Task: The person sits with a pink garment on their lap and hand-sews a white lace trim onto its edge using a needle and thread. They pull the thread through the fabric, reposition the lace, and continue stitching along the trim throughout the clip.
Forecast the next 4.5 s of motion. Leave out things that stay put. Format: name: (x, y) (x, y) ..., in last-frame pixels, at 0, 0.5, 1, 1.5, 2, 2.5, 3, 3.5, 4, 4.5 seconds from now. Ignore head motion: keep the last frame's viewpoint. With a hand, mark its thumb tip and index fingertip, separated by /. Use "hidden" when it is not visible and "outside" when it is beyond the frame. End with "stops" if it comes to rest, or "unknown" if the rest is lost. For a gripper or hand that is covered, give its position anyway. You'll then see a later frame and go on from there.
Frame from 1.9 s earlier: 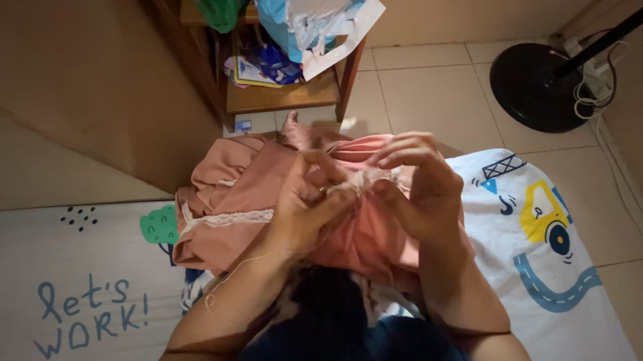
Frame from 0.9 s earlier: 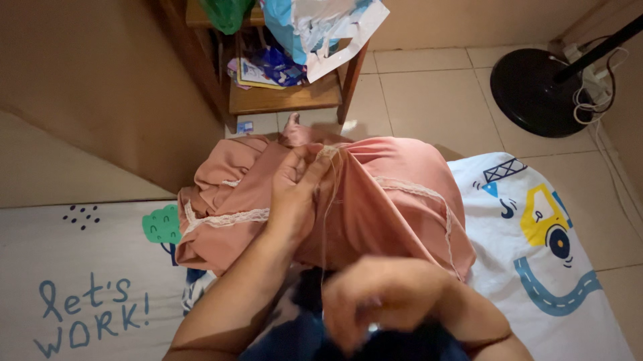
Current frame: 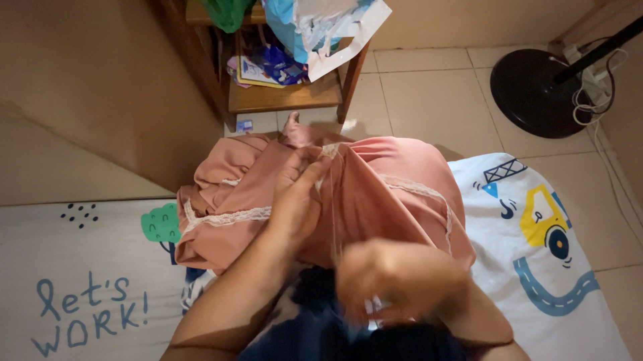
pink garment with white lace trim: (332, 208) (332, 211) (330, 207) (331, 209) (330, 210) (328, 209) (334, 214) (334, 224) (334, 223) (337, 231)
sewing needle with white thread: (335, 236) (340, 183) (334, 237) (338, 190) (339, 195) (332, 209) (347, 204) (365, 207) (382, 210) hidden
left hand: (322, 161)/(318, 150) (332, 170)/(328, 158) (320, 163)/(317, 152) (326, 167)/(322, 157) (327, 167)/(323, 157) (331, 169)/(328, 159) (341, 185)/(341, 173) (345, 193)/(347, 179) (340, 201)/(343, 191) (352, 219)/(341, 217)
right hand: (368, 329)/(358, 325) (344, 180)/(349, 168) (346, 299)/(347, 293) (341, 200)/(349, 180) (346, 208)/(343, 200) (341, 234)/(337, 223) (385, 181)/(375, 181) (416, 175)/(417, 185) (436, 184)/(441, 194) (464, 186)/(456, 197)

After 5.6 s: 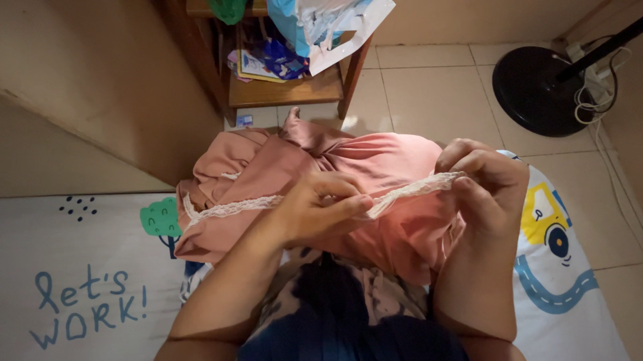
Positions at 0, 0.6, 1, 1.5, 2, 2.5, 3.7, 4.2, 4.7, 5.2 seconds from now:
pink garment with white lace trim: (337, 229) (334, 223) stops
sewing needle with white thread: hidden (377, 196) (379, 204) (382, 215) (384, 224) hidden hidden hidden (385, 197) (376, 193)
left hand: (370, 208)/(367, 214) (349, 188)/(340, 191) (352, 198)/(352, 188) (347, 200)/(346, 197) (341, 191)/(336, 190) (346, 195)/(335, 200) (348, 186)/(346, 188) (354, 192)/(358, 191) stops
right hand: (458, 187)/(451, 191) (459, 188)/(454, 193) (445, 176)/(445, 182) (381, 208)/(371, 197) (386, 191)/(385, 194) (392, 193)/(393, 196) (383, 181)/(386, 181) (391, 175)/(383, 169) (392, 187)/(397, 188) (381, 194)/(387, 187)

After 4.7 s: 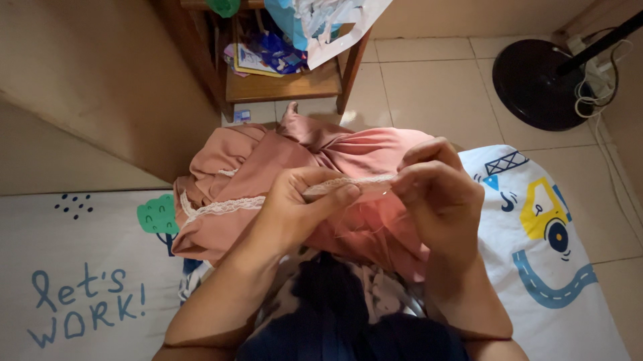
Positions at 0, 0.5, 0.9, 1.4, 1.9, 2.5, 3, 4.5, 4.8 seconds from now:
sewing needle with white thread: (385, 193) (376, 189) (374, 188) (371, 187) (374, 192) (372, 201) (370, 202) (370, 185) (366, 183)
left hand: (352, 192)/(358, 192) (351, 192)/(356, 191) (349, 193)/(353, 190) (348, 192)/(352, 190) (350, 195)/(358, 193) (351, 201)/(360, 200) (353, 201)/(361, 201) (351, 192)/(350, 194) (351, 186)/(345, 184)
right hand: (391, 183)/(396, 184) (381, 190)/(386, 182) (382, 187)/(386, 182) (380, 185)/(384, 180) (376, 185)/(383, 180) (378, 194)/(384, 190) (380, 193)/(385, 189) (375, 184)/(382, 178) (377, 181)/(378, 178)

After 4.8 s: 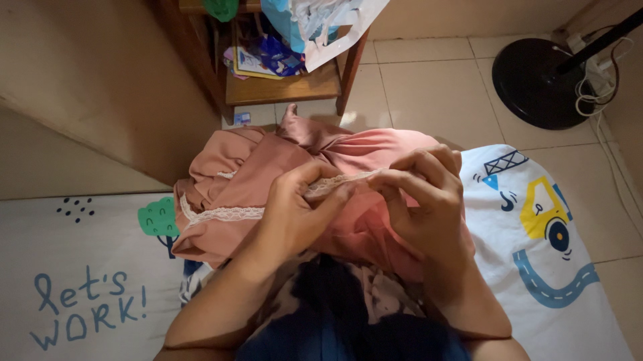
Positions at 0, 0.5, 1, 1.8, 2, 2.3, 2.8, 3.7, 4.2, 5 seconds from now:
pink garment with white lace trim: (335, 219) (331, 220) (331, 227) (334, 219) (332, 218) (332, 220) (332, 226) (330, 213) (326, 201) (327, 202)
sewing needle with white thread: (366, 183) (368, 191) (367, 204) (362, 180) (366, 185) (366, 193) (358, 209) (348, 188) (324, 223) (340, 176)
left hand: (351, 187)/(344, 186) (348, 195)/(351, 192) (350, 207)/(359, 198) (346, 189)/(342, 183) (347, 191)/(349, 185) (345, 199)/(354, 192) (349, 205)/(357, 203) (349, 186)/(355, 178) (323, 150)/(328, 149) (323, 159)/(332, 157)
right hand: (376, 181)/(377, 179) (370, 190)/(380, 183) (369, 201)/(378, 193) (374, 181)/(372, 177) (369, 185)/(375, 180) (367, 193)/(375, 187) (366, 209)/(376, 198) (359, 199)/(361, 184) (348, 287)/(352, 290) (355, 189)/(356, 176)

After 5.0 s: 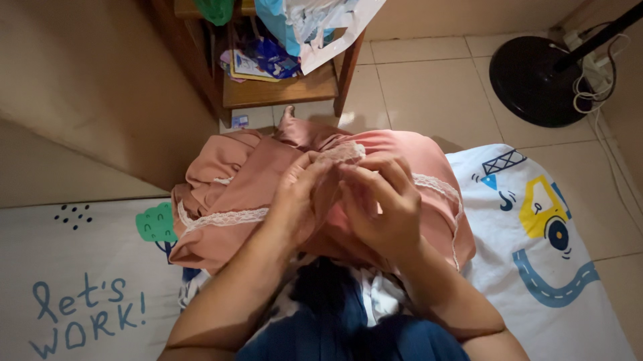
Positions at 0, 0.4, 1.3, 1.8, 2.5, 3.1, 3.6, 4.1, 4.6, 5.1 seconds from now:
sewing needle with white thread: (339, 178) (340, 185) (353, 263) (310, 190) (339, 177) (319, 209) (299, 246) (357, 205) hidden hidden
left hand: (321, 162)/(331, 159) (333, 162)/(342, 162) (312, 151)/(320, 144) (314, 149)/(324, 144) (333, 165)/(343, 162) (328, 156)/(333, 156) (325, 157)/(333, 156) (328, 162)/(336, 158) (323, 164)/(328, 158) (327, 170)/(326, 167)
right hand: (354, 190)/(355, 177) (359, 190)/(350, 183) outside/(426, 359) (367, 211)/(347, 196) (351, 181)/(345, 168) (329, 234)/(321, 226) (311, 270)/(306, 269) (388, 162)/(398, 137) (392, 177)/(388, 186) (406, 170)/(409, 177)

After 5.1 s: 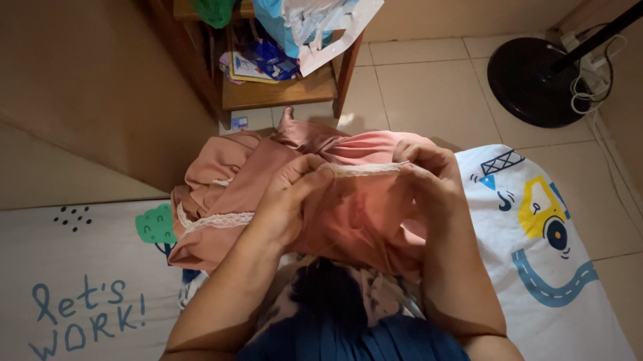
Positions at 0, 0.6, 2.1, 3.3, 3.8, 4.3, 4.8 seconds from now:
pink garment with white lace trim: (323, 206) (325, 216) (325, 212) (332, 222) (331, 227) (334, 229) (332, 223)
left hand: (326, 171)/(325, 168) (339, 190)/(340, 191) (325, 180)/(328, 172) (314, 206)/(319, 177) (349, 191)/(349, 188) (344, 193)/(343, 178) (339, 189)/(338, 193)
right hand: (405, 171)/(408, 177) (425, 146)/(421, 141) (378, 169)/(372, 169) (393, 175)/(390, 171) (382, 186)/(384, 181) (395, 179)/(393, 174) (400, 184)/(400, 181)

